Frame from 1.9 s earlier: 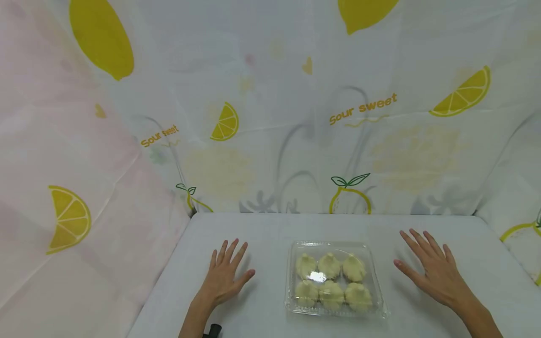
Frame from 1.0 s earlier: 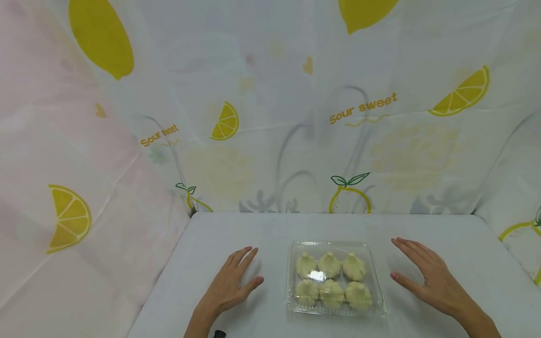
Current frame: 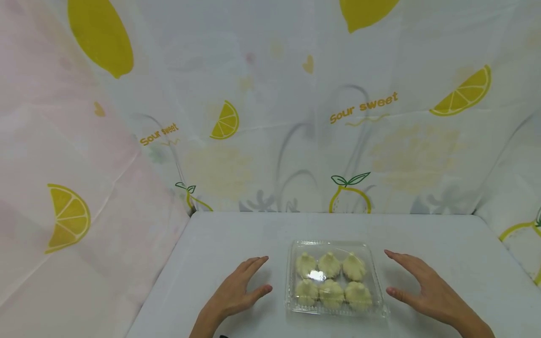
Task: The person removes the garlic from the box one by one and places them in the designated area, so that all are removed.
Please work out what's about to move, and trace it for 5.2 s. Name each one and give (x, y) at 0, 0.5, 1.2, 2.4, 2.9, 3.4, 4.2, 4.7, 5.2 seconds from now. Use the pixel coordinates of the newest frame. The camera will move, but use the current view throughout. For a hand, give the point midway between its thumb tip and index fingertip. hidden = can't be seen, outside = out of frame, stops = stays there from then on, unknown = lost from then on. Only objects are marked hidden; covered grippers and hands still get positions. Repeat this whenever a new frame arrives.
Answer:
left hand: (264, 273) (268, 277) (275, 286) (281, 294) (283, 293) stops
right hand: (383, 271) (381, 278) (377, 286) stops

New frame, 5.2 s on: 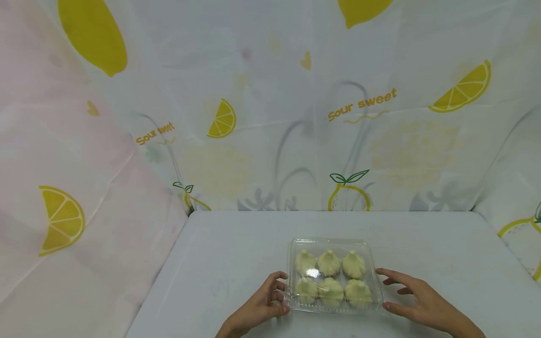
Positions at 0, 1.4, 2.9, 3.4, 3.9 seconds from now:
clear plastic clamshell box: (333, 275) (334, 275) (332, 272) (332, 268) (331, 264)
left hand: (285, 294) (286, 286) (281, 244) (281, 237) (281, 233)

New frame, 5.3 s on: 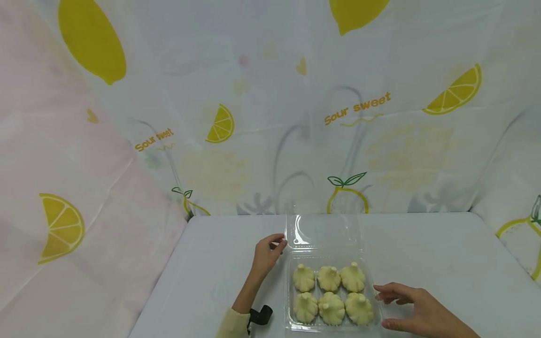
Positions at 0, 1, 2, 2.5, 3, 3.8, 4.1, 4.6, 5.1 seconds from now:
left hand: (281, 240) (283, 243) (279, 249) (279, 258) (283, 268) (296, 292) (299, 299) stops

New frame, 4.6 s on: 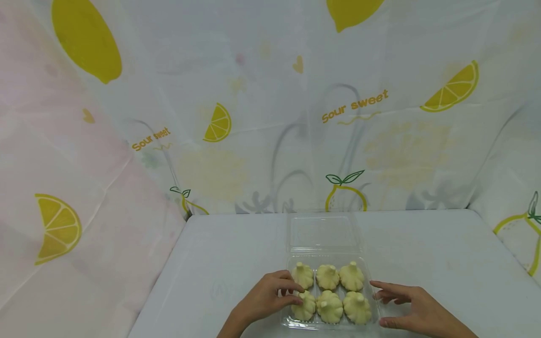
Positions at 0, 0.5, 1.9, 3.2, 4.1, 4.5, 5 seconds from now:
white garlic bulb: (303, 306) (304, 307) (288, 290) (268, 276) stops
left hand: (300, 300) (299, 300) (276, 280) (258, 267) stops

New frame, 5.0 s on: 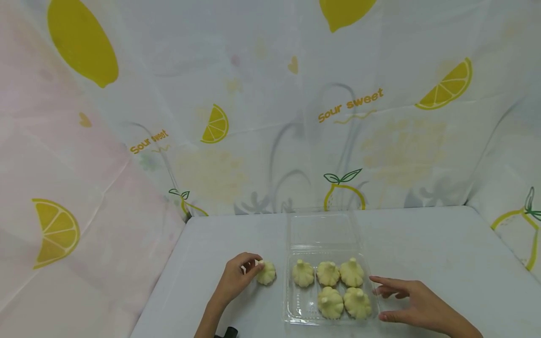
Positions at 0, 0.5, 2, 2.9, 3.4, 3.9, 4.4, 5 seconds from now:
white garlic bulb: (330, 302) (330, 302) (330, 302) (330, 302) (330, 302) (331, 303) (331, 303) (320, 301)
left hand: (258, 265) (260, 266) (297, 288) (314, 302) (319, 304) (321, 307) (323, 303) (313, 297)

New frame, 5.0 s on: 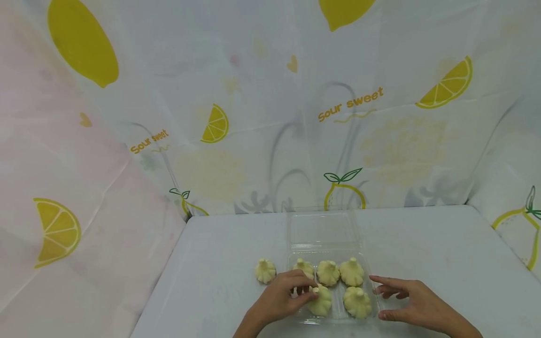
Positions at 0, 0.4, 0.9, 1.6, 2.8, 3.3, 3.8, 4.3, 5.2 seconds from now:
white garlic bulb: (320, 300) (308, 293) (291, 284) (272, 282) (244, 272) stops
left hand: (313, 296) (301, 289) (281, 279) (261, 277) (234, 268) (233, 264) (234, 264) stops

